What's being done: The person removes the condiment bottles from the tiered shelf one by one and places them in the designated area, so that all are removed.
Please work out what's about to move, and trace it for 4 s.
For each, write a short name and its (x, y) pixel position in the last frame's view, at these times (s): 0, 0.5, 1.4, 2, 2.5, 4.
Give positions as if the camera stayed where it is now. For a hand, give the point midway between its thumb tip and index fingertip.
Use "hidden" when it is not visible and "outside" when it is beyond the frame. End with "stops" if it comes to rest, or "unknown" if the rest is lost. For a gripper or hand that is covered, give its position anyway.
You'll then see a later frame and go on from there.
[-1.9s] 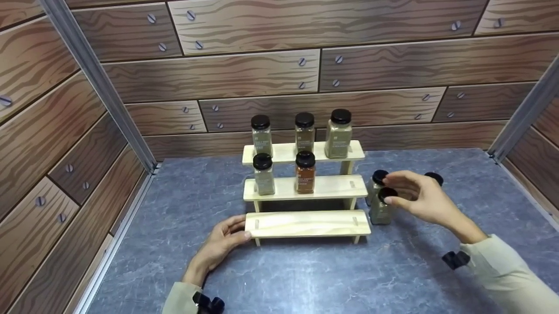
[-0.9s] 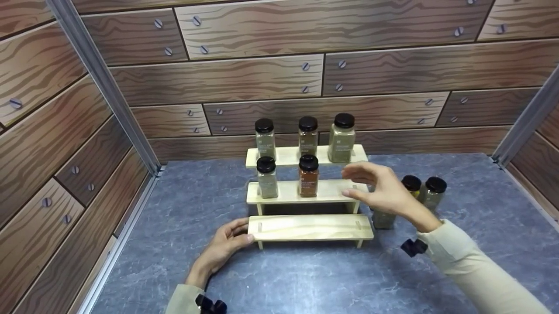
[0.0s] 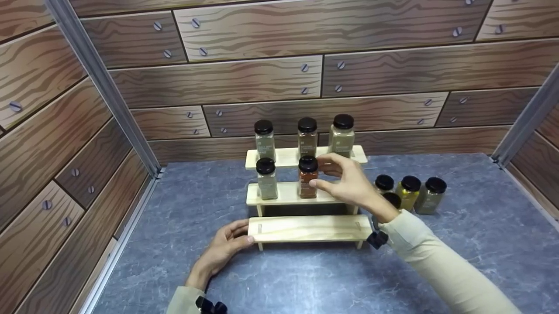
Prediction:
red spice bottle with black cap: (307, 178) (308, 178) (316, 179) (331, 182) (348, 183) (399, 186)
right hand: (320, 177) (314, 177) (321, 178) (336, 182) (352, 183) (402, 186)

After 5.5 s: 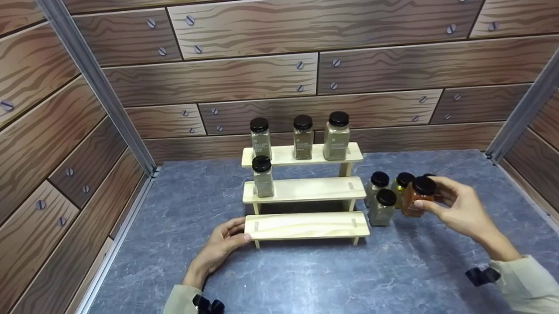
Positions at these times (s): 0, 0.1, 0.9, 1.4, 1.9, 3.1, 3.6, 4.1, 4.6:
red spice bottle with black cap: (418, 196) (416, 200) (409, 209) stops
right hand: (422, 197) (420, 199) (413, 208) (413, 209) (413, 210) (412, 207) (409, 194) (361, 183) (315, 180)

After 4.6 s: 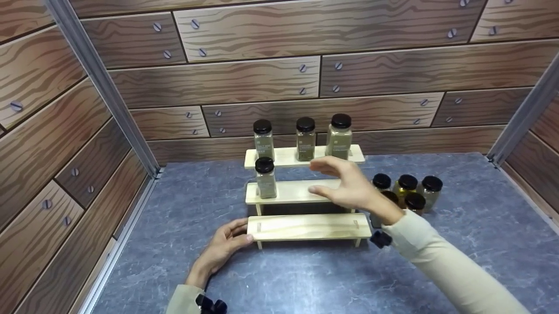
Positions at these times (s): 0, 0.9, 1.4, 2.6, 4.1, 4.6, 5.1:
pale gray spice bottle with black cap: (266, 179) (266, 179) (265, 178) (289, 179) (358, 177) (383, 175) (409, 174)
right hand: (317, 181) (276, 175) (271, 179) (293, 179) (361, 178) (385, 175) (411, 176)

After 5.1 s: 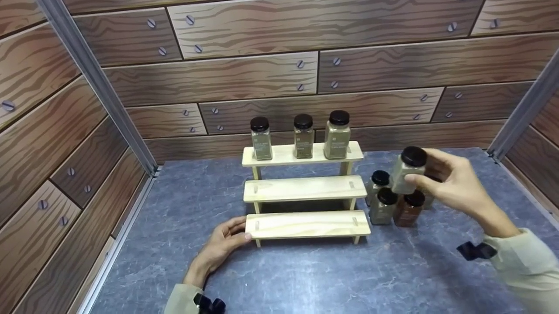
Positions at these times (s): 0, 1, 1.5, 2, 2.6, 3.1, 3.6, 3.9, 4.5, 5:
pale gray spice bottle with black cap: (408, 171) (439, 182) (445, 188) (443, 196) (437, 203) (433, 208) stops
right hand: (411, 173) (443, 182) (449, 188) (448, 197) (442, 204) (438, 210) (437, 211) (438, 211) (439, 205) (440, 186)

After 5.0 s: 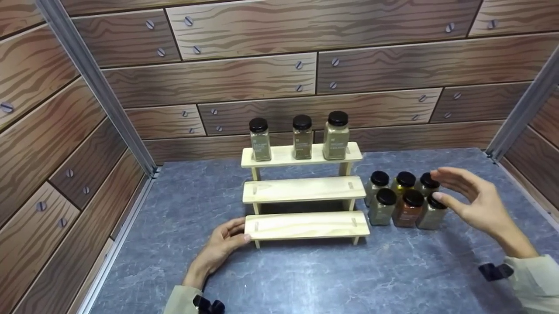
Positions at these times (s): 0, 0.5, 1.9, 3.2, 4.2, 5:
large beige spice bottle with black cap: (335, 136) (335, 136) (336, 137) (340, 146) (364, 171) (387, 194)
right hand: (439, 187) (409, 168) (343, 138) (344, 146) (367, 171) (391, 193)

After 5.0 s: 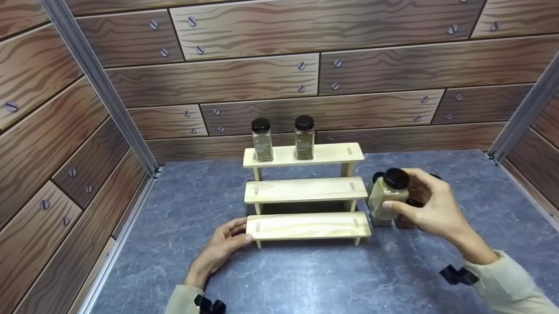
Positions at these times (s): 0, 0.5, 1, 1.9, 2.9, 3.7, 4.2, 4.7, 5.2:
large beige spice bottle with black cap: (389, 194) (398, 207) (399, 214) (395, 226) (393, 229) stops
right hand: (393, 194) (402, 206) (403, 214) (399, 225) (396, 228) (400, 219) (395, 197) (368, 177) (345, 161)

